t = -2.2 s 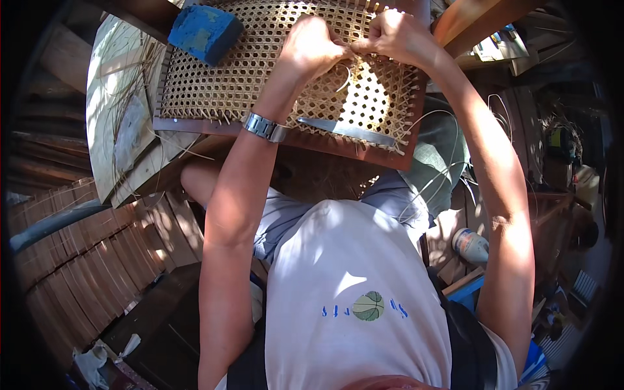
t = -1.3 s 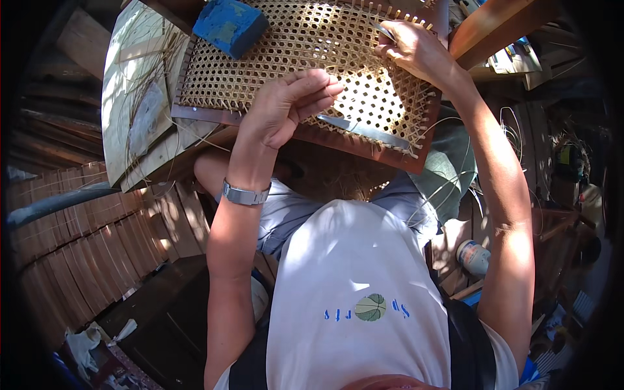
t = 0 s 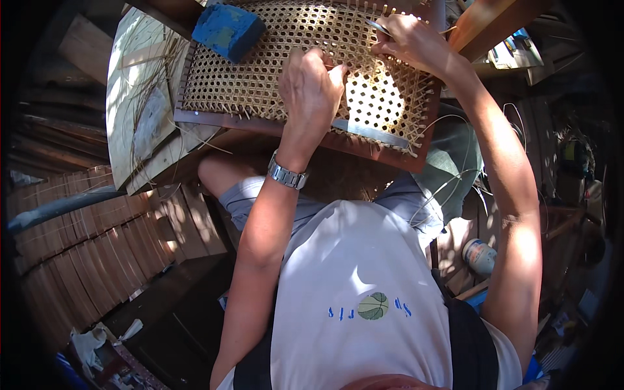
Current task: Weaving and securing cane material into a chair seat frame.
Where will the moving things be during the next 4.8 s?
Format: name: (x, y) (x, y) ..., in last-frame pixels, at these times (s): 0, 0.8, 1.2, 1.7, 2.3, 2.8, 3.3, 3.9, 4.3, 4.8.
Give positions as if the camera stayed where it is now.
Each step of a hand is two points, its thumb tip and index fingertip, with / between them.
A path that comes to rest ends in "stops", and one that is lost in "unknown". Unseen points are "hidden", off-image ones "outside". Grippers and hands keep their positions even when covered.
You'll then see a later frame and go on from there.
small knife with dark handle: (381, 28) (392, 15) (423, 15) (539, 20) (396, 52) (391, 49) (383, 50) (392, 48) (398, 47) (405, 46)
thin cane strand: (355, 66) (363, 56) (392, 37) (437, 6) (326, 5) (353, 56) (359, 57) (408, 24) (411, 27) (387, 42)
left hand: (346, 69)/(324, 54) (332, 73)/(326, 75) (385, 49)/(382, 39) (408, 26)/(404, 23) outside (351, 47)/(341, 46) (355, 50)/(349, 49) (391, 39)/(380, 28) (401, 41)/(392, 21) (380, 37)/(369, 40)
right hand: (374, 51)/(371, 27) (420, 35)/(425, 33) (421, 22)/(427, 10) (501, 12)/(495, 16) (406, 49)/(415, 42) (397, 44)/(406, 39) (391, 39)/(401, 37) (441, 28)/(452, 20) (428, 22)/(443, 10) (414, 42)/(426, 38)

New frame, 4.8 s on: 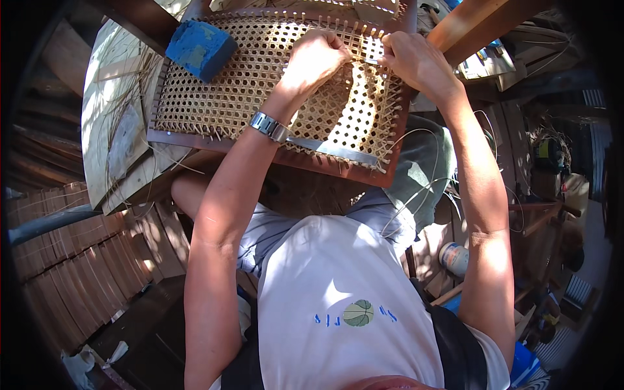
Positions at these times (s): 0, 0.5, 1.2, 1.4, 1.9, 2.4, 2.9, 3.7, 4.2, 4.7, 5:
small knife with dark handle: (374, 62) (361, 62) hidden hidden hidden hidden (459, 37) (412, 16) (421, 12) (485, 31) (514, 46)
thin cane strand: (357, 58) (350, 62) (398, 39) (386, 43) (368, 48) (373, 55) (397, 44) (399, 45) (403, 40) (406, 41) (423, 25)
left hand: (350, 54)/(339, 57) (343, 54)/(336, 59) (391, 41)/(383, 42) (383, 45)/(374, 50) (355, 46)/(341, 56) (363, 51)/(355, 52) (353, 70)/(347, 56) (346, 70)/(326, 72) (335, 77)/(328, 77) (352, 63)/(358, 47) (400, 48)/(395, 39)
right hand: (384, 58)/(396, 53) (368, 49)/(380, 45) (424, 16)/(427, 11) (400, 39)/(412, 30) (386, 45)/(398, 42) (378, 49)/(393, 44) (433, 47)/(441, 46) (408, 46)/(410, 45) (408, 49)/(408, 48) (455, 20)/(457, 23) (508, 43)/(511, 50)

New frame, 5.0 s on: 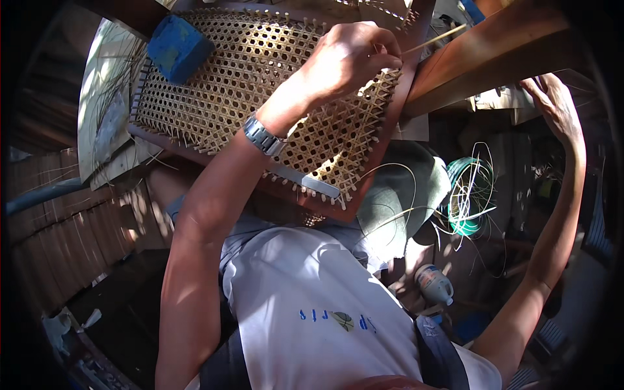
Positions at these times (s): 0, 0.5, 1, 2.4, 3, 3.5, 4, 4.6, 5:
small knife with dark handle: (539, 85) (404, 91) hidden hidden hidden hidden hidden hidden hidden
thin cane strand: (429, 42) (374, 38) (362, 48) (395, 43) (385, 55) (386, 54) (391, 50) (386, 60) (405, 57)
left hand: (395, 66)/(391, 54) (355, 40)/(352, 49) (352, 53)/(347, 58) (384, 52)/(389, 37) (375, 57)/(359, 52) (368, 48)/(364, 45) (369, 49)/(367, 50) (356, 63)/(350, 55) (353, 67)/(343, 63)
right hand: (532, 81)/(534, 89) (415, 91)/(426, 87) (395, 59)/(404, 47) (411, 37)/(412, 25) (405, 48)/(408, 42) (397, 52)/(411, 41) (395, 38)/(418, 24) (500, 99)/(492, 100) (437, 43)/(432, 43)

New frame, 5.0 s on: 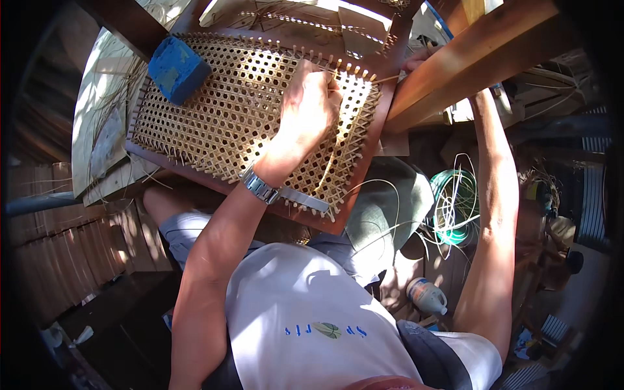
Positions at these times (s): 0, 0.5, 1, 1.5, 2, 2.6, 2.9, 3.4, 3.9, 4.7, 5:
small knife with dark handle: hidden (420, 53) (453, 76) (481, 100) (454, 155) (431, 165) (424, 162) (395, 130) (377, 101) stops
thin cane strand: (384, 79) (384, 80) (383, 79) (426, 41) (386, 67) (340, 84) (336, 85) (355, 82) (372, 79) stops
left hand: (337, 91)/(328, 87) (336, 96)/(326, 97) (399, 78)/(394, 74) (405, 58)/(395, 65) (370, 69)/(358, 74) (346, 82)/(336, 88) (349, 85)/(339, 90) (353, 79)/(342, 88) (354, 67)/(346, 72) stops
right hand: (414, 63)/(410, 64) (410, 78)/(409, 76) (473, 75)/(476, 67) (473, 106)/(475, 100) (452, 169)/(455, 149) (433, 182)/(434, 159) (423, 175)/(423, 156) (397, 148)/(405, 124) (387, 102)/(399, 95) (375, 109)/(385, 100) (389, 113)/(398, 103)

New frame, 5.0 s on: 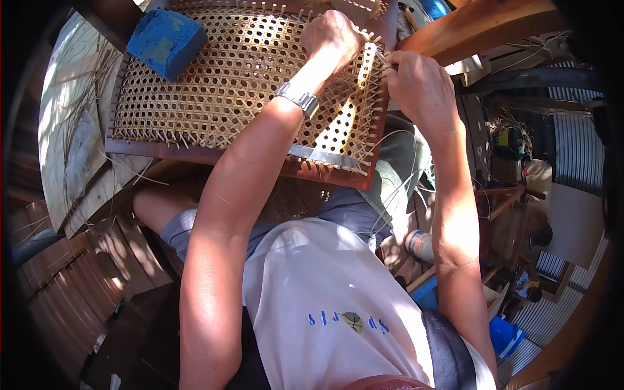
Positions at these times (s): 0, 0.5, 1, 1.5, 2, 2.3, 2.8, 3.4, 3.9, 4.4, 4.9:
small knife with dark handle: (386, 61) (384, 63) (382, 59) (396, 67) (387, 58) (380, 54) (412, 64) (395, 89) (401, 71) (403, 61) (395, 75)
left hand: (351, 32)/(344, 36) (348, 9)/(351, 36) (357, 27)/(346, 32) (357, 25)/(342, 31) (356, 26)/(352, 29) (354, 29)/(350, 29) (358, 32)/(348, 30) (357, 28)/(336, 38) (368, 25)/(347, 28) (361, 24)/(346, 35) (364, 32)/(353, 33)
right hand: (395, 70)/(400, 62) (389, 73)/(396, 63) (393, 57)/(396, 56) (400, 72)/(409, 67) (387, 70)/(393, 53) (381, 64)/(385, 51) (423, 76)/(418, 74) (393, 82)/(385, 87) (407, 75)/(413, 67) (407, 65)/(412, 52) (394, 82)/(403, 69)

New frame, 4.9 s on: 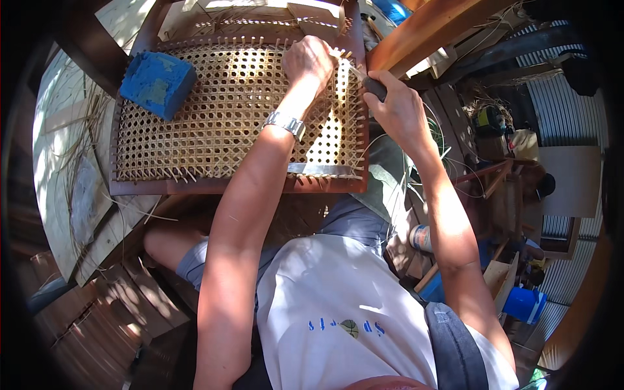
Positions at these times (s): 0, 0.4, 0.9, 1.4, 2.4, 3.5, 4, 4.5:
small knife with dark handle: (370, 84) (368, 80) (367, 79) (363, 79) (365, 81) (416, 105) (390, 88) (362, 64)
right hand: (370, 91)/(375, 77) (371, 89)/(374, 78) (369, 88)/(374, 77) (365, 90)/(376, 84) (369, 92)/(376, 87) (418, 116)/(418, 108) (392, 100)/(394, 84) (364, 60)/(371, 56)

